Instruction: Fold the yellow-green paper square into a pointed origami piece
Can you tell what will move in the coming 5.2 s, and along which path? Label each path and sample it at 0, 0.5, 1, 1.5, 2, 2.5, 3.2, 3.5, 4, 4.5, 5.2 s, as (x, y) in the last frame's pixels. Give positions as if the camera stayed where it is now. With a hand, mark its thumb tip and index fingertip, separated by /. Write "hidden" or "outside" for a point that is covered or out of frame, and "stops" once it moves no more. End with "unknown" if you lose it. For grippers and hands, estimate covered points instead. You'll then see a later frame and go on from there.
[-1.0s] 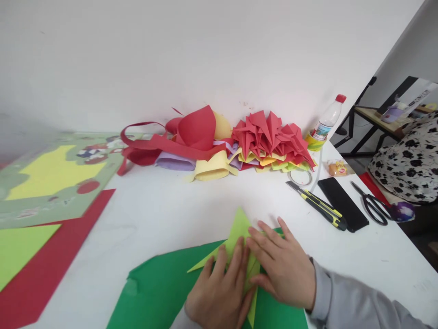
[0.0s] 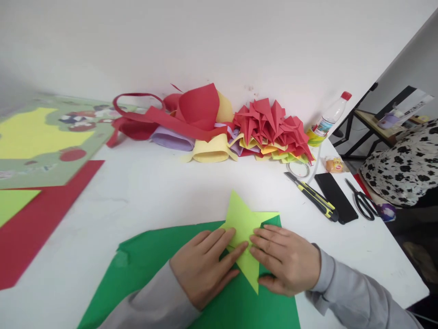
left hand: (236, 261)/(244, 245) (237, 262)/(246, 245) (239, 264)/(246, 245) (238, 265)/(244, 247) (238, 265)/(245, 248) (251, 288)/(252, 280) (247, 286)/(250, 283) (252, 295)/(249, 289) (247, 296)/(249, 292) (245, 296)/(252, 293) (223, 264)/(224, 273)
right hand: (257, 283)/(249, 251) (255, 286)/(258, 257) (256, 273)/(257, 258) (262, 261)/(258, 256) (257, 256)/(255, 250) (258, 251)/(253, 249) (258, 253)/(254, 250) (259, 254)/(253, 248) (261, 252)/(252, 223) (261, 256)/(250, 231) (259, 252)/(250, 230)

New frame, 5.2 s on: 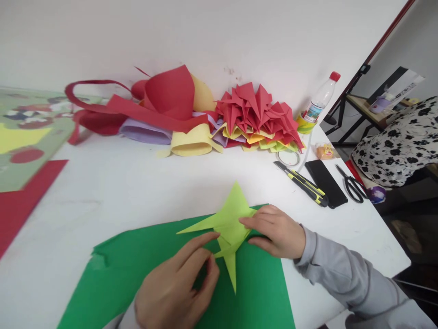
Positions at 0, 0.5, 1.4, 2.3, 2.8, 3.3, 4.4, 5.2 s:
yellow-green origami paper: (233, 223) (232, 222) (232, 222) (231, 222) (231, 221) (233, 219) (217, 228) (235, 245)
left hand: (209, 257)/(212, 265) (211, 260)/(218, 270) (214, 271)/(224, 278) (218, 281)/(220, 294) (215, 280)/(219, 291) (185, 273)/(210, 259) (212, 233)/(219, 220) (214, 233)/(225, 221)
right hand: (248, 242)/(238, 222) (250, 228)/(238, 214) (254, 227)/(241, 208) (246, 230)/(238, 212) (246, 230)/(239, 213) (253, 238)/(242, 238) (246, 246)/(252, 226) (246, 239)/(236, 242)

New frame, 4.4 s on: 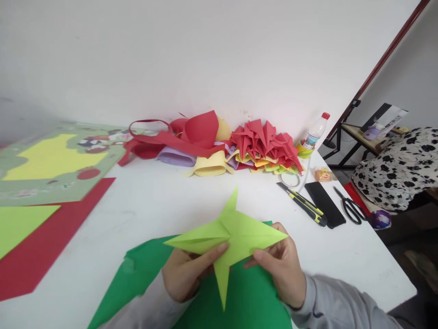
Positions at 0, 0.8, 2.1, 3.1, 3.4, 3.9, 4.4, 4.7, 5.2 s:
yellow-green origami paper: (229, 238) (241, 257) (242, 250) (242, 248) (242, 248) stops
left hand: (226, 242)/(229, 233) (224, 245)/(235, 233) (220, 306)/(237, 293) (219, 281)/(226, 294) (219, 269)/(220, 288) (222, 262)/(219, 283) (221, 259)/(220, 278) (220, 258)/(224, 255) (227, 272)/(242, 268)
right hand: (253, 252)/(258, 237) (251, 253)/(242, 256) (254, 266)/(250, 259) (255, 269)/(252, 263) (257, 269)/(254, 262) (256, 257)/(258, 259) (248, 262)/(258, 259) (248, 262)/(258, 260) (255, 252)/(257, 251)

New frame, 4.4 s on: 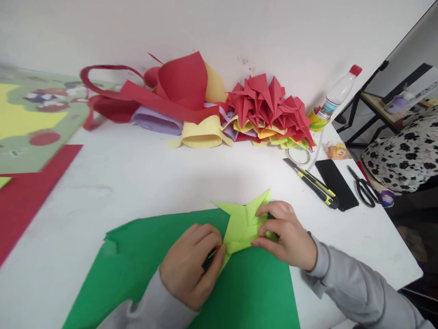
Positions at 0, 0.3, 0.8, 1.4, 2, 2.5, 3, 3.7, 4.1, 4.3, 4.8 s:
left hand: (220, 242)/(219, 261) (219, 242)/(223, 238) (227, 257)/(244, 251) (225, 254)/(241, 246) (232, 235)/(240, 236) (227, 239)/(243, 240) (236, 238)/(232, 248) (231, 244)/(249, 241) (231, 245)/(250, 241) (231, 244)/(250, 241) (226, 246)/(249, 241)
right hand: (250, 243)/(262, 241) (250, 244)/(262, 241) (259, 233)/(260, 233) (259, 238)/(260, 234) (258, 238)/(259, 235) (260, 238)/(257, 236) (259, 238)/(256, 237) (260, 237)/(256, 237) (256, 241)/(255, 237) (262, 238)/(255, 237) (259, 234)/(254, 238)

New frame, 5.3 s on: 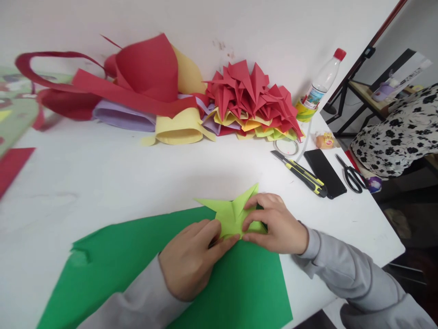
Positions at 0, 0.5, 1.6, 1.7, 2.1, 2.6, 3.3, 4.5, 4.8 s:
left hand: (214, 243)/(239, 237) (216, 240)/(238, 236) (208, 256)/(228, 246) (199, 251)/(223, 245) (212, 262)/(236, 243) (193, 260)/(223, 256) (207, 240)/(216, 230) (214, 255)/(226, 254) (212, 264)/(230, 264)
right hand: (243, 238)/(243, 232) (244, 236)/(243, 234) (245, 236)/(244, 234) (245, 236)/(243, 235) (246, 234)/(244, 233) (251, 233)/(247, 234) (252, 233)/(246, 231) (250, 226)/(244, 230) (248, 233)/(249, 229)

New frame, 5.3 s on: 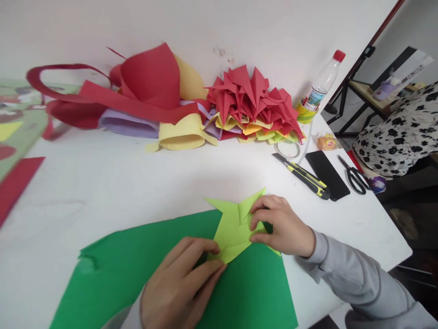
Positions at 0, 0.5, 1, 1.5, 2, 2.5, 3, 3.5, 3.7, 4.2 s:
left hand: (215, 262)/(224, 269) (212, 252)/(223, 255) (234, 259)/(244, 249) (231, 255)/(244, 245) (209, 263)/(232, 252) (203, 263)/(229, 252) (231, 258)/(246, 246) (221, 246)/(228, 238) (221, 245)/(226, 238) (216, 274)/(231, 270)
right hand: (249, 243)/(251, 233) (248, 239)/(252, 234) (248, 237)/(252, 233) (247, 241)/(251, 233) (250, 240)/(252, 236) (251, 240)/(252, 236) (249, 241)/(251, 236) (257, 238)/(252, 237) (255, 232)/(251, 233) (253, 241)/(252, 236)

